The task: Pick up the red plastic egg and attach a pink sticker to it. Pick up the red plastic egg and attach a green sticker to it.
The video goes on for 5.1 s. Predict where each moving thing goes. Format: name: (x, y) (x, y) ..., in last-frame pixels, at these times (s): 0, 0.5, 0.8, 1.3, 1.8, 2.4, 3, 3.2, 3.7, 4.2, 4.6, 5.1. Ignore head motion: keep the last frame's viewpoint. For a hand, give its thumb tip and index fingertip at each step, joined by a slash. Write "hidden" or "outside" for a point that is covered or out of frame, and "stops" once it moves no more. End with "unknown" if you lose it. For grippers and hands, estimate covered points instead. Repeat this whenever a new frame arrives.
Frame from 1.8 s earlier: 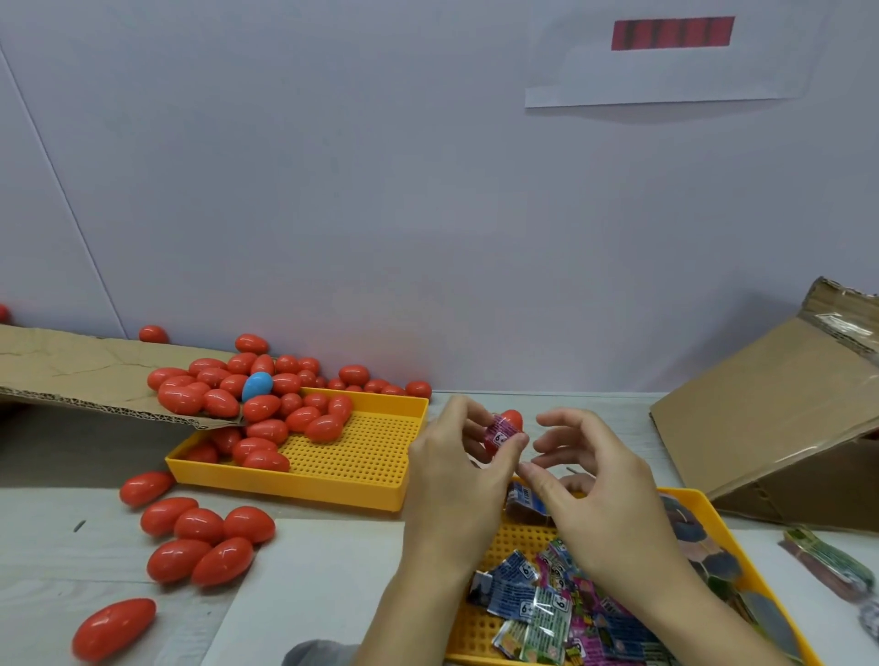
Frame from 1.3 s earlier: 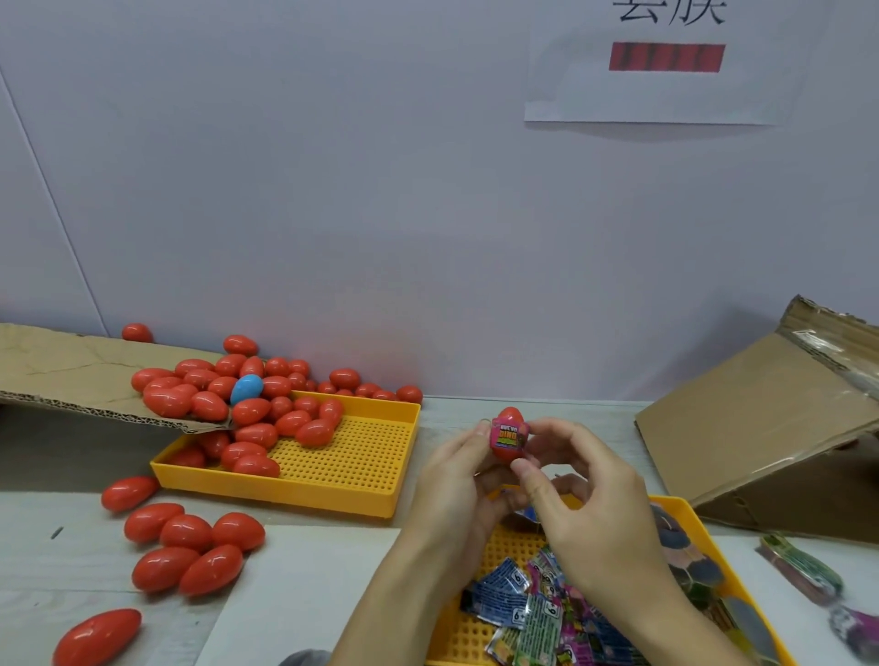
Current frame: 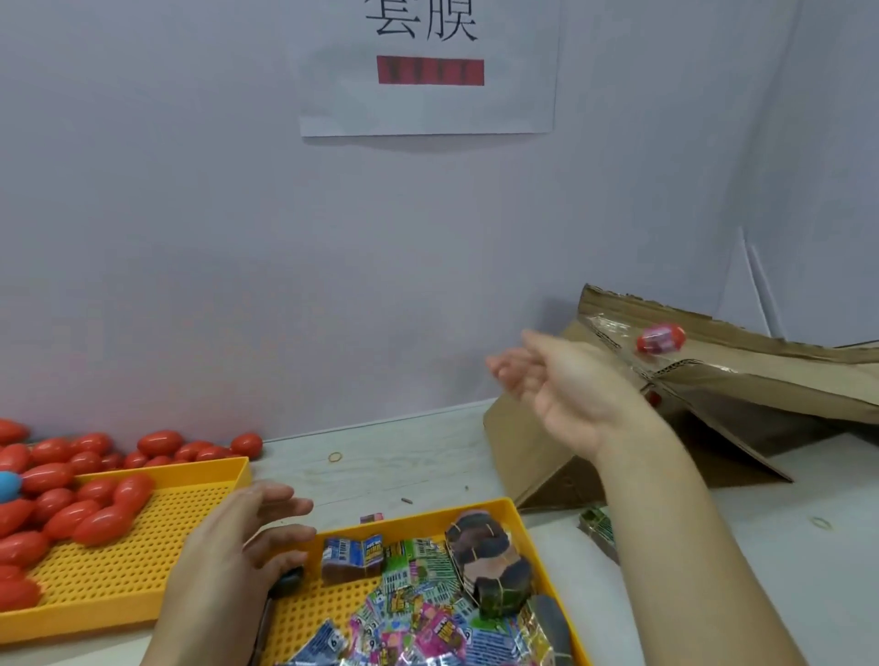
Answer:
red plastic egg: (247, 445) (247, 445) (247, 445) hidden hidden (262, 505) (269, 492) (277, 493) (309, 509) (318, 518) (300, 529) (312, 561)
green sticker sleeve: hidden hidden hidden hidden hidden hidden hidden hidden hidden (402, 574) (373, 533) (376, 540)
left hand: (270, 492)/(293, 496) (310, 495)/(335, 513) (251, 468)/(259, 471) (248, 428)/(242, 422) (280, 427)/(283, 421) (274, 500)/(281, 474) (281, 482)/(290, 463) (295, 485)/(296, 466) (322, 501)/(324, 473) (331, 509)/(334, 482) (337, 527)/(347, 508) (378, 522)/(371, 586)
right hand: (516, 332)/(503, 339) (358, 481)/(350, 508) (346, 487)/(336, 514) (374, 458)/(360, 481) (385, 462)/(370, 486) (376, 471)/(348, 495) (363, 470)/(339, 496) (371, 538)/(362, 553) (371, 575)/(378, 567) (382, 560)/(391, 582) (395, 506)/(392, 537) (388, 500)/(393, 564)

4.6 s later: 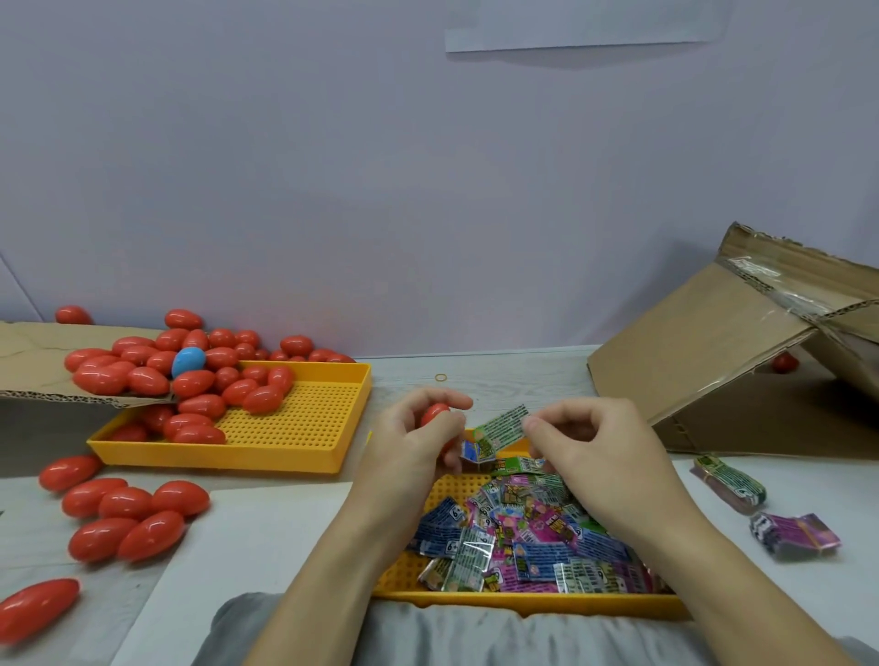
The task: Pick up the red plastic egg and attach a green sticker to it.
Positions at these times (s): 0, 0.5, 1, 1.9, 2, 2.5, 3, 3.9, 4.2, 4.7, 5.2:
red plastic egg: (435, 416) (450, 440) (445, 434) (432, 426) (430, 425) (442, 431) (440, 431) (436, 428) (443, 429) (460, 459) (470, 471)
green sticker sleeve: (500, 430) (507, 433) (508, 431) (491, 419) (487, 416) (495, 421) (501, 430) (502, 424) (504, 416) (516, 453) (515, 453)
left hand: (469, 419)/(476, 406) (508, 419)/(504, 468) (503, 416)/(502, 438) (482, 399)/(470, 452) (478, 396)/(469, 450) (494, 402)/(476, 462) (499, 403)/(488, 450) (499, 396)/(489, 435) (503, 419)/(499, 409) (510, 429)/(503, 459) (522, 431)/(508, 463)
right hand: (521, 410)/(519, 435) (517, 403)/(523, 455) (518, 399)/(528, 450) (532, 388)/(520, 425) (527, 392)/(514, 419) (492, 414)/(492, 425) (508, 408)/(488, 427) (509, 418)/(496, 427) (505, 416)/(487, 431) (536, 442)/(499, 382) (506, 436)/(494, 400)

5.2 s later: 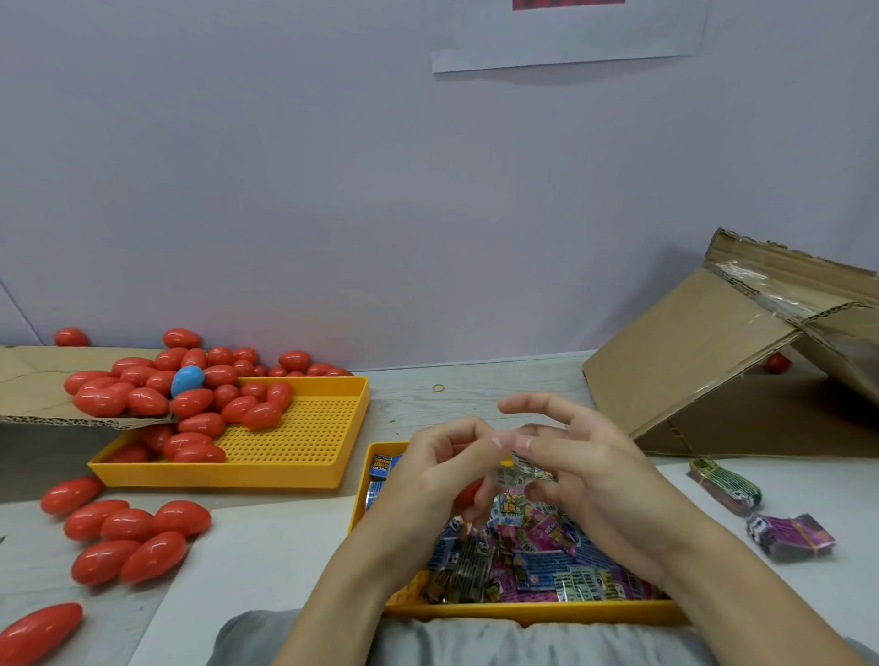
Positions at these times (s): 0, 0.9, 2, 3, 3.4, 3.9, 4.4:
red plastic egg: (467, 483) (447, 452) (445, 451) (476, 433) (471, 434) (458, 429) (468, 426)
green sticker sleeve: (511, 464) (497, 445) (496, 439) (527, 414) stops
left hand: (517, 442)/(504, 474) (488, 439)/(495, 445) (490, 430)/(501, 454) (511, 449)/(485, 411) (517, 451)/(479, 411) (500, 440)/(467, 407) (453, 407)/(491, 411)
right hand: (502, 448)/(489, 412) (499, 413)/(497, 441) (508, 417)/(495, 435) (534, 395)/(531, 395) stops

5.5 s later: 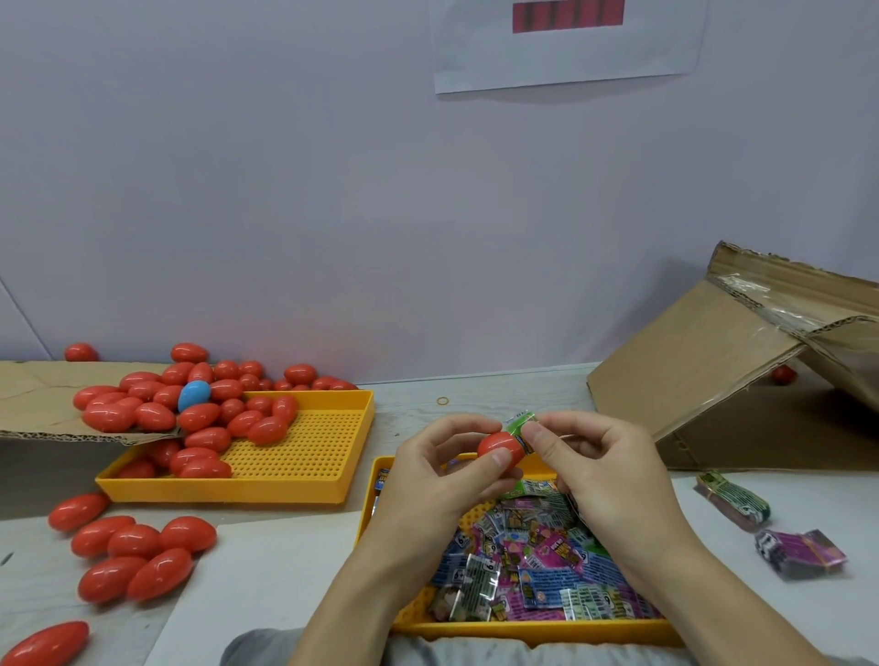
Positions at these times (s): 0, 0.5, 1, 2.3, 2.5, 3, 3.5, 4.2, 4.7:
red plastic egg: (500, 450) (496, 452) (483, 454) (493, 465) stops
green sticker sleeve: (521, 430) (511, 433) (496, 436) (514, 460) (517, 457) (520, 457) (519, 457) (518, 461) (514, 464)
left hand: (515, 452)/(506, 427) (510, 446)/(495, 433) (508, 460)/(483, 435) (517, 484)/(501, 434) (517, 481)/(502, 444) (529, 483)/(501, 453) (529, 484)/(503, 450) stops
right hand: (533, 426)/(522, 421) (520, 431)/(515, 424) (504, 444)/(511, 433) (515, 434)/(512, 448) (522, 428)/(517, 446) (523, 426)/(516, 446) (524, 427)/(510, 445) (518, 431)/(504, 448) (514, 435)/(501, 450)

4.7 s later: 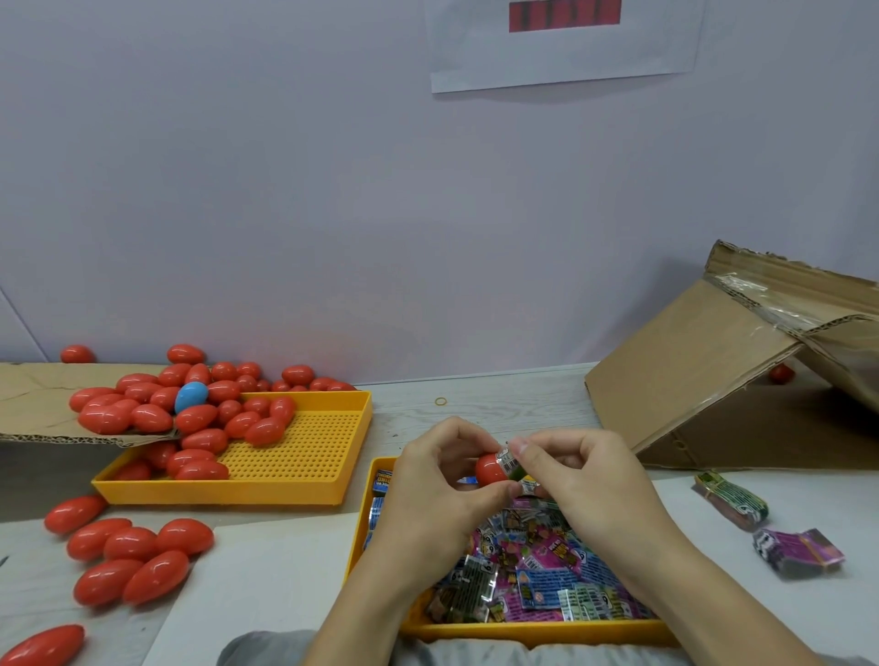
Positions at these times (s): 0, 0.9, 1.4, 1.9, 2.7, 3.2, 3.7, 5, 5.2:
red plastic egg: (493, 470) (485, 458) (478, 450) (486, 452) (491, 459) (493, 456) (484, 458) stops
green sticker sleeve: (511, 464) (499, 446) (495, 435) (502, 437) (497, 436) (497, 436) (485, 445) (490, 449) (492, 447)
left hand: (524, 487)/(504, 449) (516, 470)/(503, 441) (503, 460)/(487, 429) (511, 466)/(495, 432) (497, 429)/(491, 437) (494, 430)/(506, 436) (503, 432)/(511, 468) (468, 425)/(495, 448) (463, 429)/(502, 455)
right hand: (512, 436)/(498, 451) (503, 439)/(503, 437) (474, 485)/(491, 431) (473, 482)/(496, 437) (476, 480)/(485, 429) (481, 474)/(486, 424) (480, 482)/(471, 433) (472, 485)/(465, 423) (476, 480)/(465, 426)

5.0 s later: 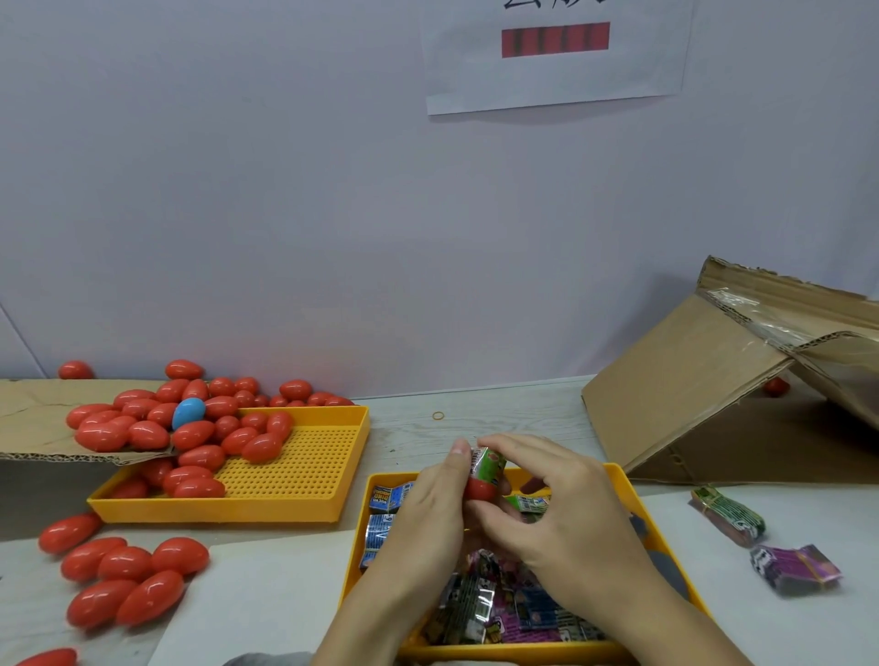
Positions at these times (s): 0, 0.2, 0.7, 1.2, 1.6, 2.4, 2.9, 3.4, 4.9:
red plastic egg: (482, 482) (484, 480) (494, 487) (489, 487) (485, 487) (502, 454) (500, 450) (494, 469) (637, 281)
green sticker sleeve: (486, 466) (488, 464) (498, 470) (485, 467) (487, 472) (498, 451) (493, 451) (497, 468) (634, 273)
left hand: (464, 441)/(491, 464) (459, 446)/(499, 471) (495, 447)/(523, 473) (497, 448)/(524, 466) (471, 438)/(503, 463) (510, 453)/(534, 457) (508, 450)/(531, 458) (497, 437)/(524, 468) (427, 426)/(459, 442)
right hand: (468, 503)/(461, 440) (472, 498)/(461, 443) (479, 502)/(471, 484) (479, 491)/(469, 464) (471, 499)/(458, 465) (482, 479)/(479, 435) (479, 480)/(481, 447) (480, 494)/(467, 444) (631, 279)/(616, 294)

